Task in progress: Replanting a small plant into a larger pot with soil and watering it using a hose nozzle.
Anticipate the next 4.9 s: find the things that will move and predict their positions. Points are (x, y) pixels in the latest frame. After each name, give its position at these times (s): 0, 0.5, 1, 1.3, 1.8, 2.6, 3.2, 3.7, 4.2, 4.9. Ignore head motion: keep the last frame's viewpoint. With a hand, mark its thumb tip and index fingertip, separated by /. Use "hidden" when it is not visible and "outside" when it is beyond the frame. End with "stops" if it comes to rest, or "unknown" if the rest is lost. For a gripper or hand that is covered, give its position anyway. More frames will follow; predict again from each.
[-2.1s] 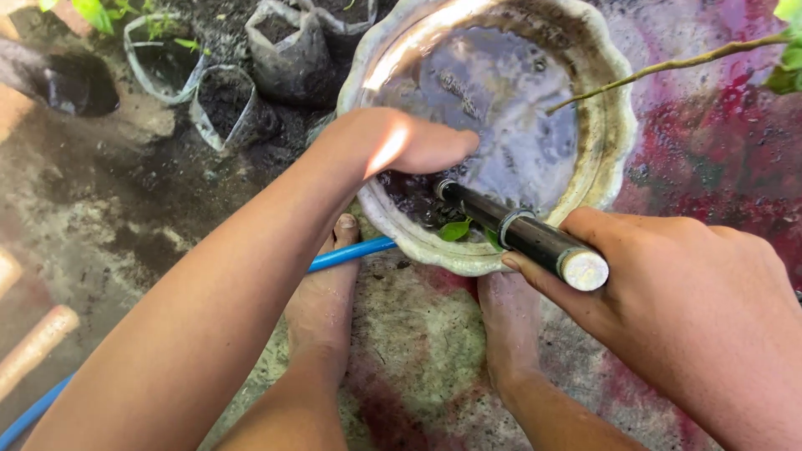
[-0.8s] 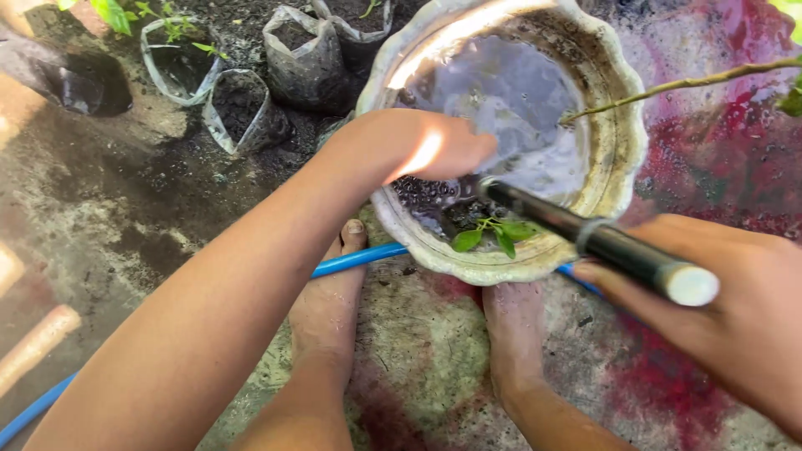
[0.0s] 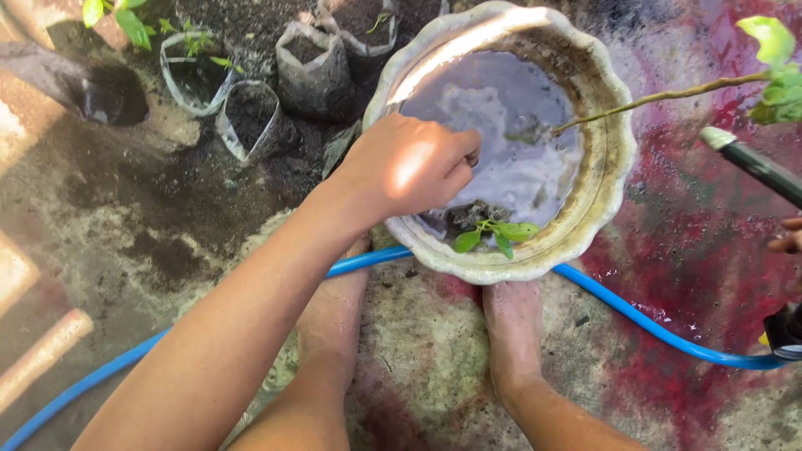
white scalloped plant pot with seedlings: (499, 144) (499, 144) (499, 144) (499, 144) (499, 144) (488, 166) (452, 163) (435, 176) stops
black spray nozzle on blue hose: (779, 183) (735, 233) (721, 238) (742, 221) (714, 287) stops
left hand: (459, 166)/(461, 157) (464, 151)/(474, 131) (470, 166)/(466, 159) (472, 179)/(462, 166) (477, 209)/(471, 185) (437, 194)/(440, 144) (403, 156)/(400, 104) (410, 60)/(470, 55) (449, 69)/(480, 60) (392, 68)/(448, 58)
right hand: (617, 250)/(600, 249) (714, 246)/(708, 256) (705, 255)/(702, 249) (720, 241)/(740, 226) (661, 197)/(662, 188) (610, 151)/(608, 159) (610, 153)/(608, 157) (470, 273)/(474, 265) (462, 264)/(468, 276) (467, 273)/(478, 274)

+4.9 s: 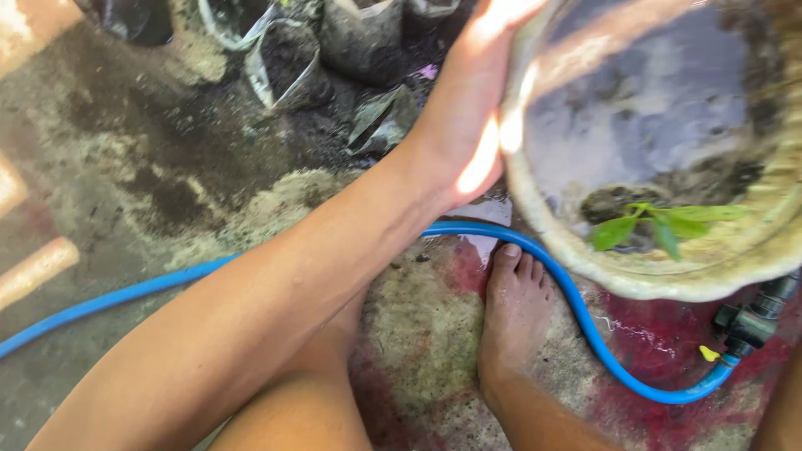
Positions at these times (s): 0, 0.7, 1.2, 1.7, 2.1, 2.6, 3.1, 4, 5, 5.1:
white scalloped plant pot with seedlings: (670, 125) (686, 126) (689, 131) (689, 129) (689, 133) (687, 140) (666, 145) (638, 157) (618, 167) (621, 168)
left hand: outside (485, 56)/(531, 50) (467, 77)/(508, 86) (459, 103)/(484, 103) (453, 116)/(471, 121) (452, 122)/(468, 127) (445, 126)/(461, 130) (443, 132)/(456, 137) (442, 145)/(454, 146) (448, 151)/(458, 144)
right hand: (506, 255)/(511, 258) outside outside outside outside (788, 139)/outside (757, 146)/(801, 118) (705, 173)/(745, 141) (679, 201)/(690, 200) (681, 205)/(690, 201)

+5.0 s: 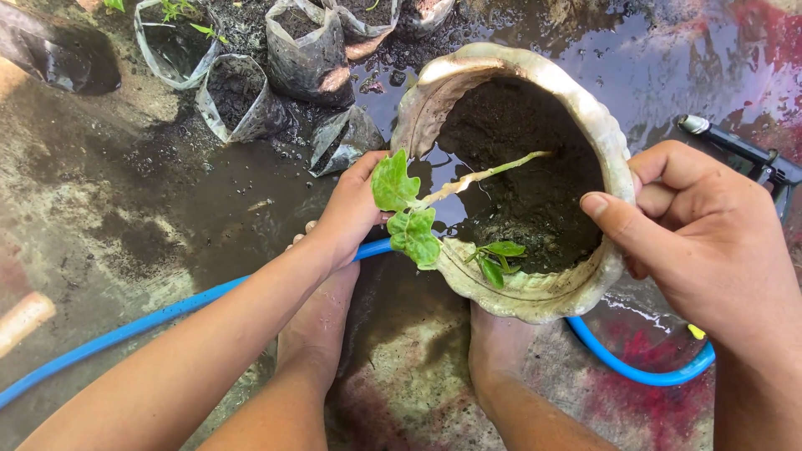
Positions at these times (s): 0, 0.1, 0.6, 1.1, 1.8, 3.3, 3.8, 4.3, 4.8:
white scalloped plant pot with seedlings: (514, 182) (514, 182) (554, 165) (565, 184) (549, 184) (537, 164) (534, 162) (540, 164) (524, 161)
black spray nozzle on blue hose: (758, 158) (758, 158) (758, 158) (758, 158) (758, 158) (758, 158) (758, 158) outside outside
left hand: (392, 166)/(406, 164) (398, 171)/(409, 163) (440, 166)/(433, 136) (456, 177)/(451, 165) (451, 171)/(428, 141) (441, 92)/(449, 91) (427, 109)/(432, 94) (430, 110)/(433, 94) (427, 151)/(434, 103)
right hand: (597, 200)/(609, 197) (598, 204)/(608, 199) (654, 144)/(681, 167) (656, 178)/(686, 199) (609, 176)/(639, 187) (685, 167)/(671, 177) (767, 216)/outside (487, 274)/(497, 269) (483, 272)/(493, 266)

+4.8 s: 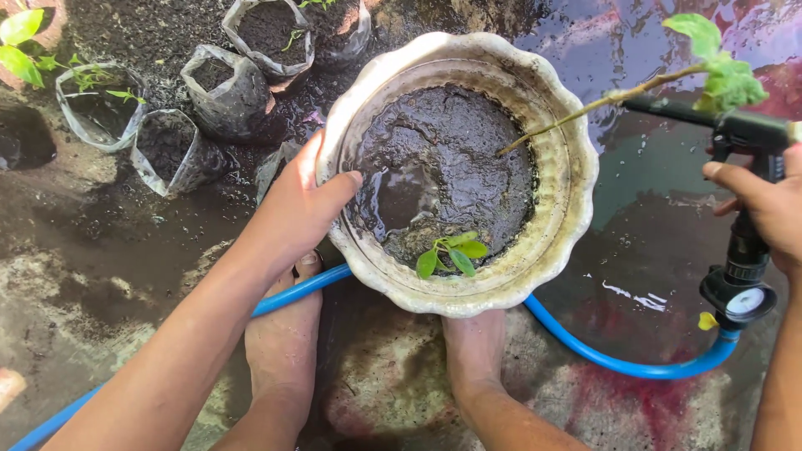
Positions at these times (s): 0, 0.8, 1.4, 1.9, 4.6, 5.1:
white scalloped plant pot with seedlings: (457, 173) (413, 180) (422, 186) (432, 196) stops
black spray nozzle on blue hose: (742, 133) (653, 287) (388, 301) (382, 297) hidden hidden
left hand: (359, 178)/(364, 130) (315, 207)/(316, 175) (328, 235)/(326, 209) (332, 235)/(331, 209) (336, 235)/(343, 213) (335, 233)/(343, 214)
right hand: (443, 283)/(458, 275) (505, 291)/(515, 275) (468, 338)/(513, 312) (481, 329)/(512, 307) unknown

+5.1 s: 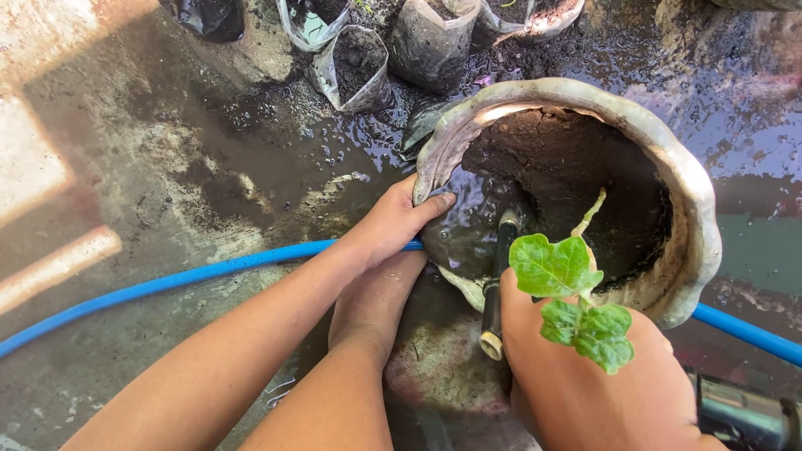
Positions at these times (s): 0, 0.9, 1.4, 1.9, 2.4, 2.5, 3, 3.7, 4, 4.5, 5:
white scalloped plant pot with seedlings: (566, 204) (554, 205) (572, 186) (571, 193) stops
black spray nozzle on blue hose: hidden (519, 298) (504, 267) (498, 271) (491, 270) (492, 266) (493, 261) (493, 262) (493, 249) (493, 256) (486, 259)
left hand: (451, 199)/(460, 183) (452, 199)/(461, 178) (451, 188)/(458, 165) stops

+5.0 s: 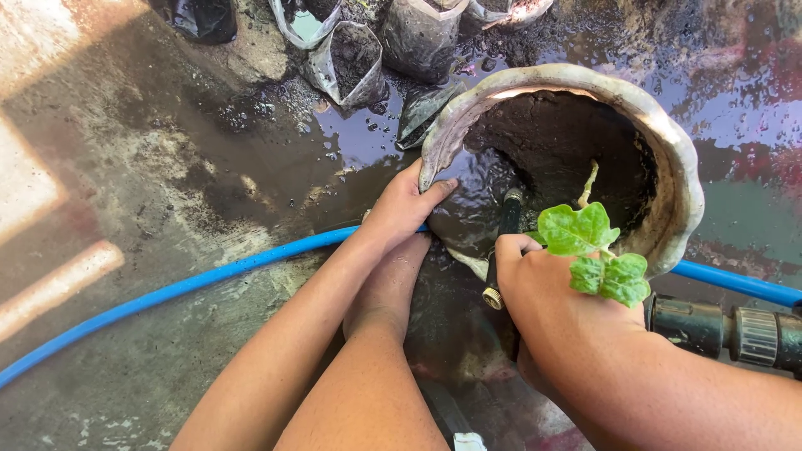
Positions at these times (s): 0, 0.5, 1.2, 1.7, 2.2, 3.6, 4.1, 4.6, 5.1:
black spray nozzle on blue hose: (505, 246) (507, 239) (504, 237) (507, 244) (503, 253) (498, 258) (491, 261) (488, 241) (494, 229)
right hand: (548, 331)/(547, 263) (552, 326)/(548, 255) (550, 324)/(544, 251) (546, 322)/(541, 256) (541, 328)/(543, 263) (540, 330)/(535, 268) (538, 323)/(533, 269) (546, 329)/(533, 255) (552, 325)/(541, 249)

